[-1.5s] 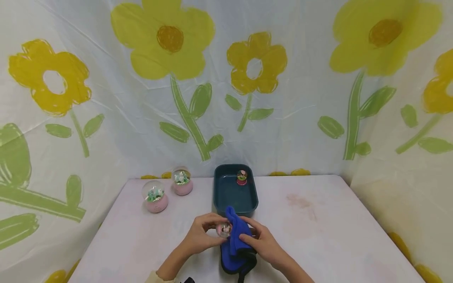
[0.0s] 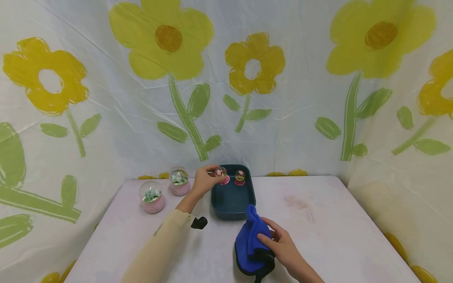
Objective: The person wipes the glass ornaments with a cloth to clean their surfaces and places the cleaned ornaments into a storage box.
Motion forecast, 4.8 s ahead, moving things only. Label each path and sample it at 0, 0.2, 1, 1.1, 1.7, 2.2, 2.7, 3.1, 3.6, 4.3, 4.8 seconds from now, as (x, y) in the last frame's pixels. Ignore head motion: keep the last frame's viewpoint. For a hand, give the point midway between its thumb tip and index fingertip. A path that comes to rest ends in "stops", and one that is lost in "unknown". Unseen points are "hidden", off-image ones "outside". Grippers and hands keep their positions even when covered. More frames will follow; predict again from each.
blue cleaning cloth with black trim: (253, 244) (254, 244) (264, 228) (265, 228) (269, 225) (271, 225) (269, 225) (269, 226) (271, 227) (267, 228) (259, 230)
left hand: (230, 172) (233, 169) (237, 169) (237, 169) (239, 170) (238, 170) (238, 171) (239, 172) (238, 170) (221, 153) (179, 164)
right hand: (266, 226) (267, 224) (276, 212) (278, 211) (283, 207) (284, 209) (283, 208) (283, 209) (284, 209) (280, 210) (273, 211)

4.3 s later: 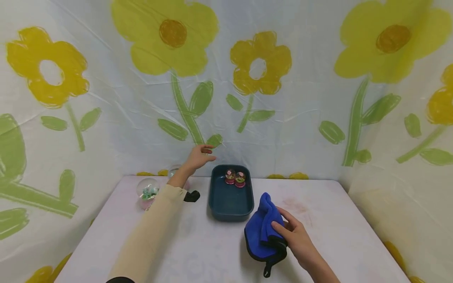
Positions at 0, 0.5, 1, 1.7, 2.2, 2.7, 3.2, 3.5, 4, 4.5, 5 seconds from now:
blue cleaning cloth with black trim: (265, 231) (257, 233) (249, 236) (245, 239) (242, 240) (243, 241) (241, 240) (241, 241) (243, 240) (242, 238) (244, 227)
large snow globe with pale pink base: (148, 193) (148, 193) (148, 193) (150, 194) (151, 194) (150, 194) (155, 196) (162, 194) (162, 183) (177, 193) (198, 198)
left hand: (222, 153) (179, 162) (145, 187) (153, 199) (158, 199) (159, 199) (162, 200) (168, 198) (168, 187) (181, 194) (198, 196)
right hand: (279, 213) (271, 214) (264, 217) (259, 221) (258, 221) (258, 222) (256, 221) (256, 221) (258, 221) (256, 221) (261, 213)

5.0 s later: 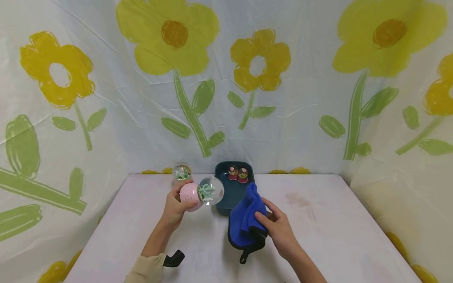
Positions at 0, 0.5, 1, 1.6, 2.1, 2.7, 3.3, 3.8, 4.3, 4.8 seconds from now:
blue cleaning cloth with black trim: (247, 220) (241, 211) (247, 209) (244, 211) (241, 212) (241, 219) (238, 218) (238, 213) stops
large snow globe with pale pink base: (202, 193) (216, 201) (227, 205) (225, 206) (224, 209) stops
left hand: (202, 191) (217, 197) (228, 201) (226, 203) (225, 209) (225, 211) (224, 211) (229, 212) (228, 208) (229, 208)
right hand: (263, 206) (255, 202) (257, 200) (255, 201) (245, 210) (245, 206) (240, 207) (241, 206) (247, 207) (248, 205)

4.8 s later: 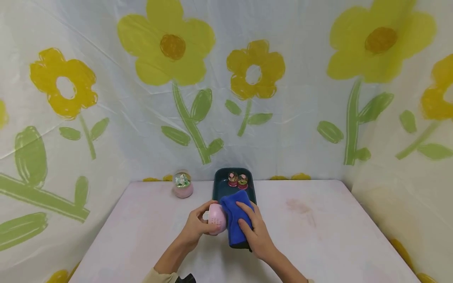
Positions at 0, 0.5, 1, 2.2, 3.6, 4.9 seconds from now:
blue cleaning cloth with black trim: (238, 218) (242, 225) (236, 220) (233, 224) (234, 232) (234, 229)
large snow globe with pale pink base: (224, 218) (221, 223) (220, 216) (213, 219) (213, 228) (213, 224)
left hand: (227, 213) (224, 216) (219, 210) (214, 213) (213, 221) (216, 215)
right hand: (245, 210) (253, 205) (246, 209) (241, 214) (241, 217) (239, 218)

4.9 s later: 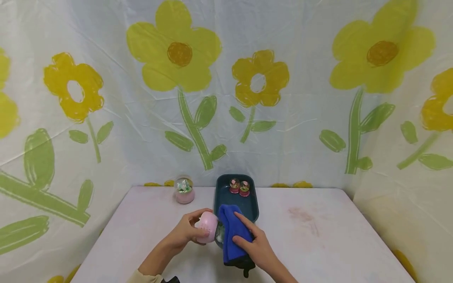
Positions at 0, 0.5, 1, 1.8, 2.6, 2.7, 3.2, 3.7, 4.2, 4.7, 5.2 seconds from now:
blue cleaning cloth with black trim: (236, 235) (235, 231) (237, 232) (246, 239) (238, 230) (236, 229) (239, 239) (240, 232) (241, 227) (237, 229) (241, 243)
large snow globe with pale pink base: (215, 230) (216, 224) (222, 227) (224, 237) (220, 223) (219, 223) (215, 234) (219, 227) (224, 220) (222, 221) (218, 237)
left hand: (218, 221) (217, 215) (224, 224) (226, 228) (220, 222) (220, 223) (220, 227) (220, 221) (224, 220) (228, 219) (223, 227)
right hand: (241, 224) (246, 218) (241, 224) (253, 224) (244, 221) (241, 222) (241, 226) (247, 217) (252, 214) (244, 220) (243, 229)

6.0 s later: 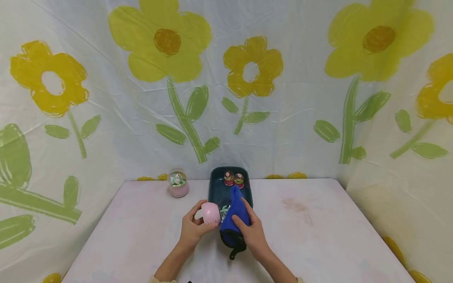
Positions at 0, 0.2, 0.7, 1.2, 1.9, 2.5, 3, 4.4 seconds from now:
blue cleaning cloth with black trim: (235, 219) (234, 218) (234, 227) (237, 226) (232, 219) (229, 218) (227, 220) (232, 230)
large snow globe with pale pink base: (219, 214) (219, 216) (216, 222) (216, 224) (212, 220) (212, 227) (213, 233) (213, 220)
left hand: (219, 212) (222, 214) (220, 221) (218, 218) (218, 219) (225, 225) (226, 223) (220, 218)
right hand: (245, 206) (240, 209) (235, 220) (244, 214) (240, 213) (234, 215) (233, 214) (243, 213)

